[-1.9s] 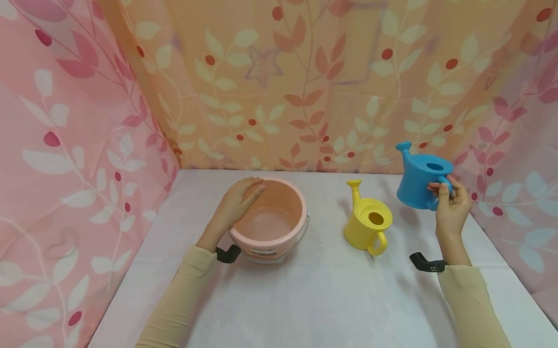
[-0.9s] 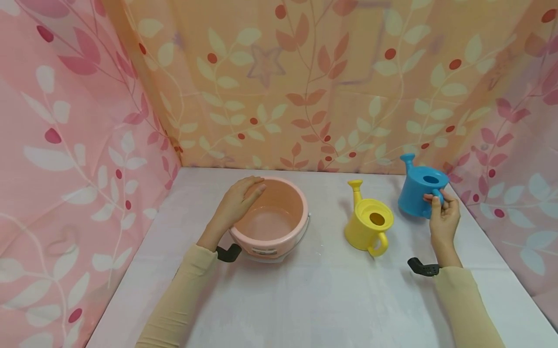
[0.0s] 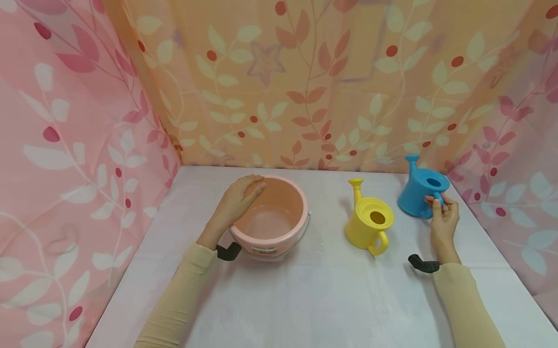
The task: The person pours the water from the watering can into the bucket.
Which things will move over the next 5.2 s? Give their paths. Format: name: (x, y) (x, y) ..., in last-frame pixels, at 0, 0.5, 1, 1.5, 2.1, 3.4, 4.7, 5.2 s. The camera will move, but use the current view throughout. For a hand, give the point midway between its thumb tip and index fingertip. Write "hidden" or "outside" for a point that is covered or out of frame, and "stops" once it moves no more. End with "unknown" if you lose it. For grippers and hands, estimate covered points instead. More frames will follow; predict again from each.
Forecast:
right hand: (441, 198) (439, 199) (438, 200) (440, 202) (440, 210) (407, 223) (386, 232) (383, 229)

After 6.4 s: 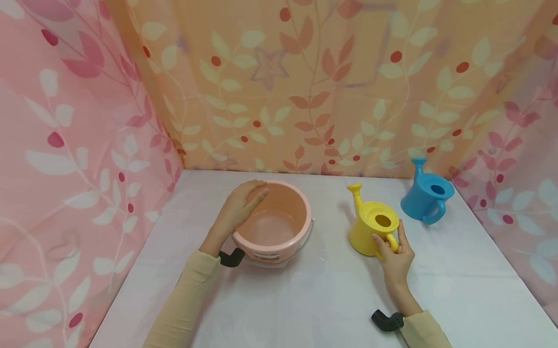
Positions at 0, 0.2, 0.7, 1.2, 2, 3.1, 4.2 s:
yellow watering can: (373, 228) (373, 228) (374, 221) (374, 218) (362, 218) (345, 228) (343, 228)
right hand: (389, 230) (389, 228) (393, 220) (397, 214) (386, 213) (365, 220) (364, 217)

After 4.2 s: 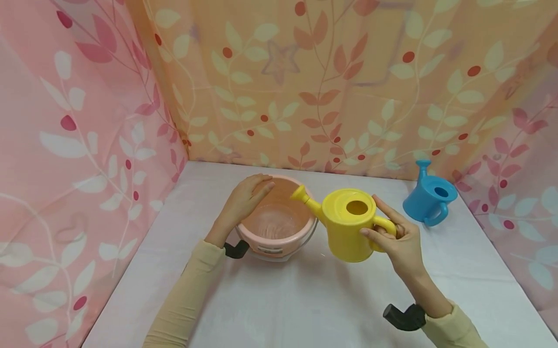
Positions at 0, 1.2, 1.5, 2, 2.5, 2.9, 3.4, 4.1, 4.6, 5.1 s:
yellow watering can: (350, 225) (348, 220) (347, 220) (346, 220) (347, 217) (346, 216) stops
right hand: (371, 215) (367, 207) (365, 206) (364, 206) (363, 202) (362, 199) stops

